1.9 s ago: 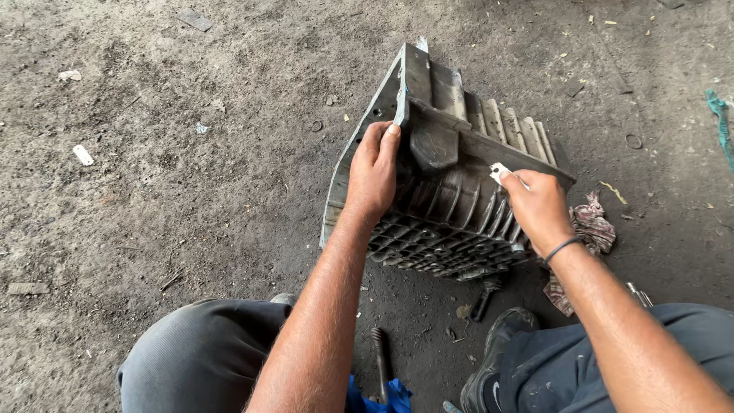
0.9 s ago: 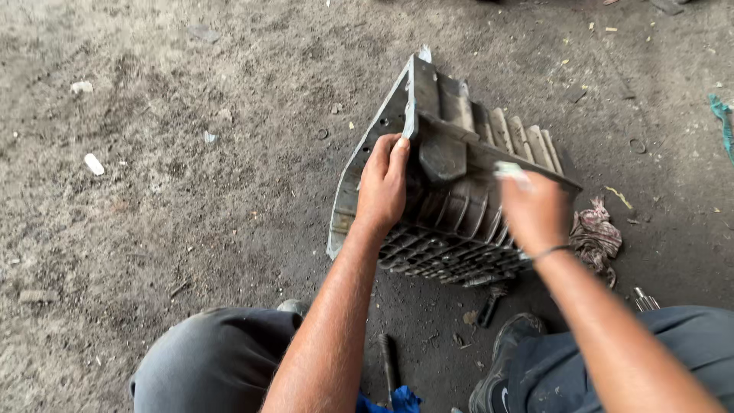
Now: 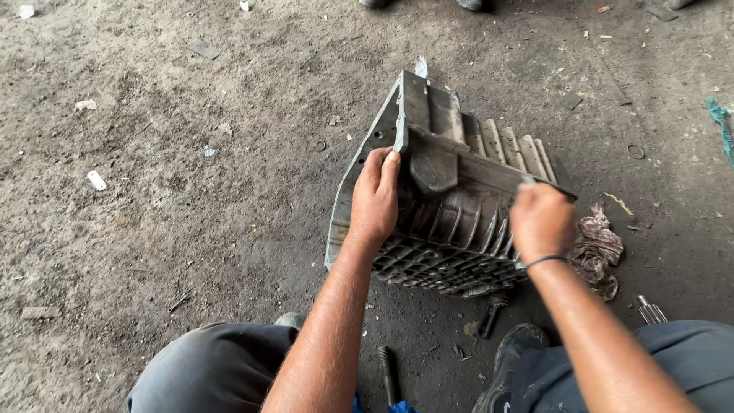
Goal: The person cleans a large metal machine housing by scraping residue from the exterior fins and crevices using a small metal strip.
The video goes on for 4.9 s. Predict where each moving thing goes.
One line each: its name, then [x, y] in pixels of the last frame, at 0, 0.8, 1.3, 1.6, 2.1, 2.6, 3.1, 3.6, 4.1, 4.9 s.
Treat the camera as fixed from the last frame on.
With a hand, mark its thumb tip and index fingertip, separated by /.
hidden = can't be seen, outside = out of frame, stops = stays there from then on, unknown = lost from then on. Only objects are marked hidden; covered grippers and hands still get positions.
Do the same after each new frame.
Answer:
large finned metal housing: [447, 189] [457, 190] [465, 191] [464, 191] [462, 188] [460, 187] [459, 188] [455, 189] [449, 190] [459, 190]
small flat metal strip: [529, 182] [570, 197] [590, 228] [578, 205] [564, 210] [558, 206] [534, 197] [441, 239] [473, 204] [462, 206]
right hand: [523, 183]/[522, 195] [565, 197]/[567, 206] [588, 222]/[590, 229] [582, 207]/[580, 216] [567, 210]/[569, 220] [554, 208]/[551, 216] [533, 193]/[535, 205] [441, 244]/[449, 255] [477, 209]/[483, 203] [468, 208]/[468, 207]

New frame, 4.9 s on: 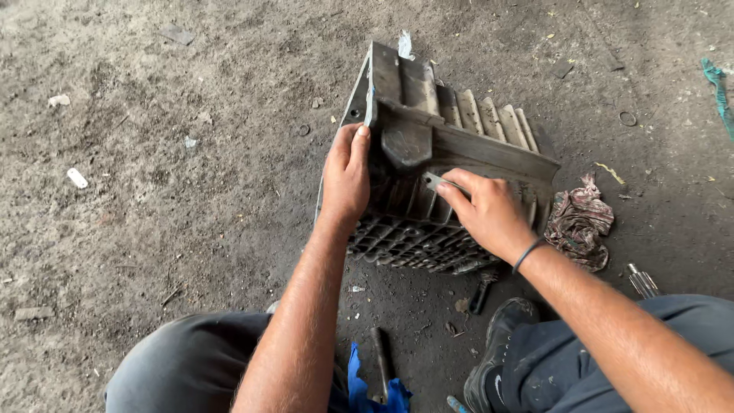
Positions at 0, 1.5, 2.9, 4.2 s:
small flat metal strip: [437, 182] [424, 179] [410, 169] [401, 153]
left hand: [363, 128]/[366, 127] [359, 128]/[364, 128] [370, 132]/[375, 131] [373, 131]/[382, 131]
right hand: [442, 185]/[443, 183] [428, 183]/[436, 180] [404, 174]/[421, 173] [399, 149]/[405, 148]

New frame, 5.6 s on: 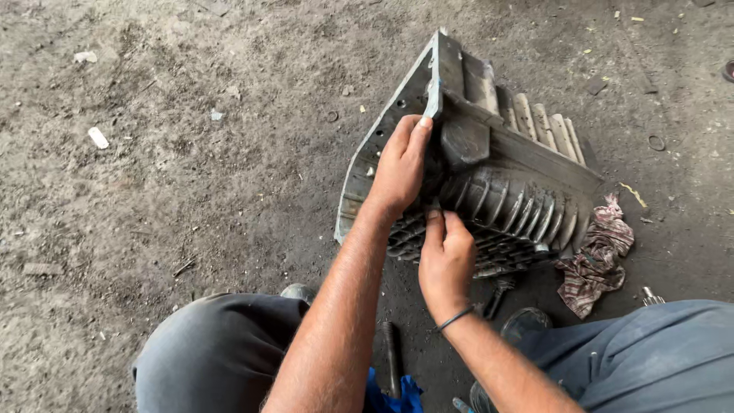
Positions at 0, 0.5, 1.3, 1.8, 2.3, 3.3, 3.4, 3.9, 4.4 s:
small flat metal strip: [434, 208] [426, 206] [421, 201] [448, 188] [459, 179] [448, 201] [446, 206] [456, 194] [468, 176]
right hand: [433, 208]/[429, 217] [435, 205]/[430, 222] [428, 201]/[425, 229] [453, 182]/[450, 201] [459, 164]/[460, 176] [452, 204]/[457, 216] [447, 209]/[453, 219] [459, 192]/[464, 205] [467, 184]/[474, 201]

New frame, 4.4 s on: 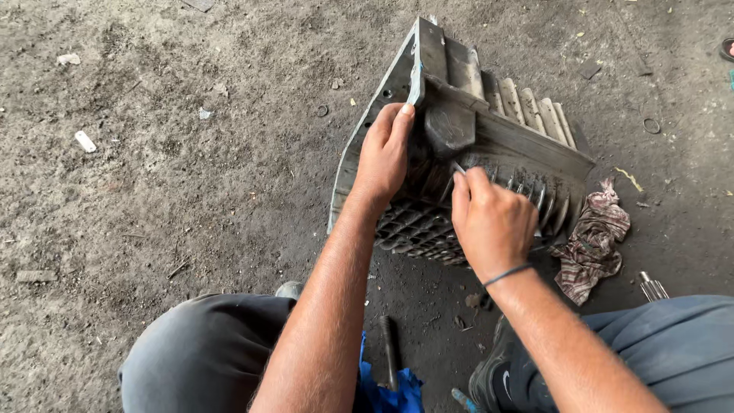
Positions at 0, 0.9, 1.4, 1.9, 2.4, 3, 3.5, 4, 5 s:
small flat metal strip: [459, 170] [453, 192] [459, 189] [455, 194] [457, 175] [431, 205] [418, 191] [422, 188] [422, 200]
right hand: [457, 178]/[466, 195] [457, 192]/[455, 206] [457, 194]/[459, 202] [455, 203]/[464, 215] [456, 180]/[459, 191] [433, 209]/[434, 217] [417, 197]/[421, 206] [417, 185]/[421, 205] [430, 197]/[430, 220]

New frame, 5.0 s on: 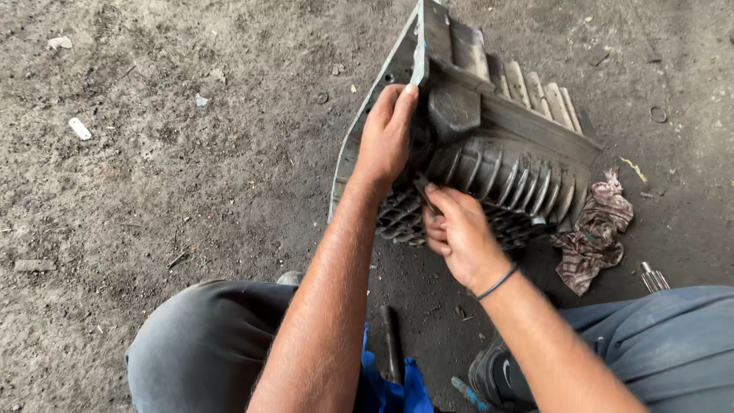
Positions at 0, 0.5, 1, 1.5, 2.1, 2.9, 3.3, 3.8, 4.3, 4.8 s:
small flat metal strip: [424, 190] [409, 203] [407, 203] [414, 203] [419, 200] [403, 205] [428, 209] [434, 202] [419, 205] [443, 230]
right hand: [432, 188]/[433, 211] [418, 206]/[414, 223] [413, 203]/[406, 219] [422, 196]/[427, 222] [426, 211]/[427, 218] [414, 201]/[406, 219] [432, 216]/[425, 228] [432, 210]/[440, 225] [427, 201]/[422, 220] [454, 223]/[433, 239]

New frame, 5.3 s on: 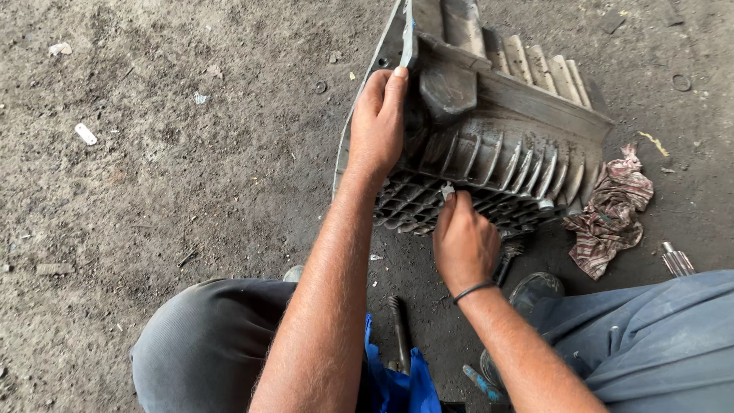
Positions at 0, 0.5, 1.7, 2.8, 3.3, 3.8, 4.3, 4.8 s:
right hand: [452, 197]/[449, 207] [447, 192]/[445, 207] [451, 199]/[440, 214] [434, 202]/[440, 211] [442, 194]/[441, 214] [439, 193]/[448, 217] [451, 190]/[443, 216] [460, 201]/[438, 220]

